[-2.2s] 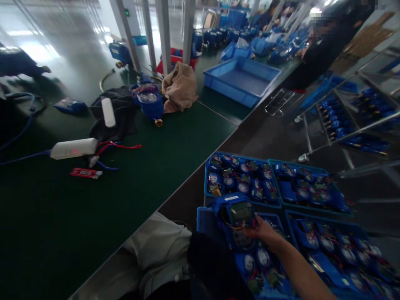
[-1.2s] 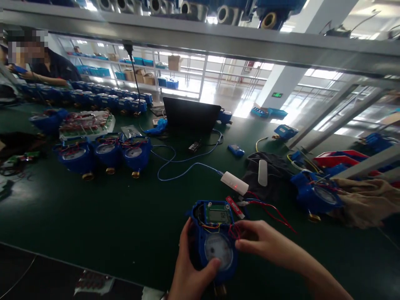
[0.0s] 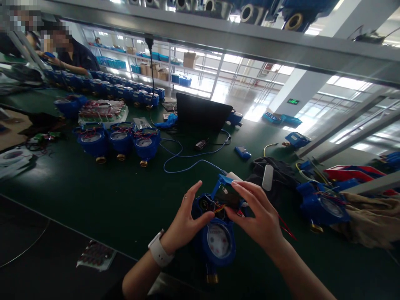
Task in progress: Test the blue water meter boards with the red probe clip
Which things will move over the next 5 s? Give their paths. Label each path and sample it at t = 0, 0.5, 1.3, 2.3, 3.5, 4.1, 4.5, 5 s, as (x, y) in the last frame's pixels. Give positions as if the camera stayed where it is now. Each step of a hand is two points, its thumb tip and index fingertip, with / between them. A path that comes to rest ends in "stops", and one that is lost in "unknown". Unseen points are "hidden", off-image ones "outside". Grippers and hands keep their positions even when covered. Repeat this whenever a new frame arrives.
green LCD circuit board module: (227, 194) (223, 191) (216, 191) stops
red lighter: (236, 205) (236, 205) (236, 205) (236, 203) (228, 198) (241, 224) (228, 218) (226, 217)
left hand: (212, 213)/(206, 188) (202, 203)/(200, 199) (200, 225)/(194, 212) (198, 213)/(196, 204) (207, 206)/(211, 204) (211, 211)/(215, 213) (210, 216)/(216, 216) (207, 213)/(212, 215)
right hand: (230, 202)/(230, 181) (226, 199)/(225, 179) (210, 222)/(203, 217) (238, 207)/(238, 204) (213, 192)/(212, 198) (237, 206)/(231, 230) (222, 204)/(234, 230) (218, 205)/(228, 226)

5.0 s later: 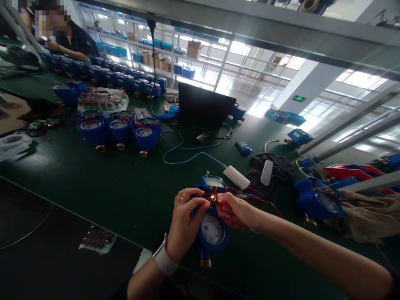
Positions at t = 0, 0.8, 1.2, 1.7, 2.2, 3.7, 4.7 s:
red lighter: (224, 207) (222, 207) (221, 204) (221, 204) (221, 207) (219, 203) (234, 207)
right hand: (216, 195)/(225, 215) (214, 194)/(223, 213) (214, 192)/(222, 211) (215, 190)/(221, 210) (214, 195)/(222, 213) (212, 190)/(220, 209) (228, 183)/(236, 218)

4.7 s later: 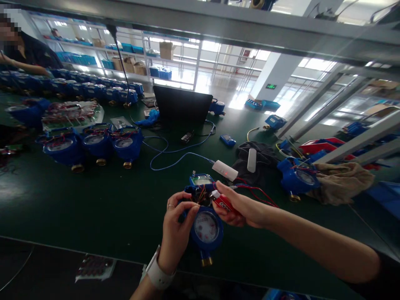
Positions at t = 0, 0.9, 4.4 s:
blue water meter: (205, 222) (205, 223) (37, 203)
red lighter: (223, 202) (243, 192) hidden
left hand: (194, 206)/(198, 209) (183, 204)/(184, 198) outside
right hand: (213, 180)/(226, 212) (195, 187)/(194, 191) (30, 187)/(44, 169)

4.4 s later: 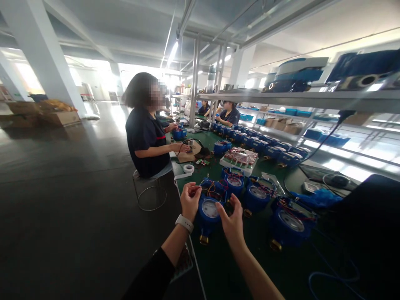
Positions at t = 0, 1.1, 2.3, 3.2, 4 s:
right hand: (217, 200)/(224, 190) (205, 179)/(206, 182) stops

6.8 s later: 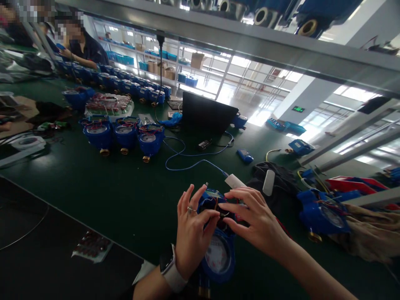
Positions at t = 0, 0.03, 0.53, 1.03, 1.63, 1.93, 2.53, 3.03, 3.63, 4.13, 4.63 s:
blue water meter: (216, 247) (216, 247) (215, 244) (214, 242) (213, 242) (213, 242) (213, 242) (213, 244) (209, 241) (211, 241) (213, 243)
green LCD circuit board module: (212, 195) (212, 195) (212, 195) (212, 195) (217, 196) (223, 195) (230, 221) (231, 212) (233, 210) (235, 210) (232, 207)
red lighter: (247, 214) (247, 214) (247, 214) (247, 214) (247, 214) (247, 214) (247, 214) (247, 214) (243, 214) (234, 227) (234, 227)
probe clip with red and blue wires: (243, 205) (243, 205) (243, 205) (243, 205) (243, 205) (243, 205) (243, 205) (243, 205) (243, 205) (240, 204) (258, 217)
left hand: (214, 214)/(221, 213) (214, 214)/(220, 213) (207, 214)/(214, 216) (202, 218)/(208, 212) (201, 185)/(198, 183) (209, 186)/(204, 174) (189, 191)/(196, 181) (213, 221)/(207, 196) (212, 231)/(198, 195) (211, 234)/(195, 194) (219, 225)/(212, 197)
right hand: (226, 213)/(220, 209) (226, 213)/(218, 209) (256, 202)/(250, 203) (294, 227)/(291, 231) (238, 207)/(228, 195) (224, 204)/(213, 179) (230, 235)/(221, 203) (232, 230)/(226, 196) (255, 219)/(242, 208) (244, 207)/(238, 202) (263, 216)/(264, 213)

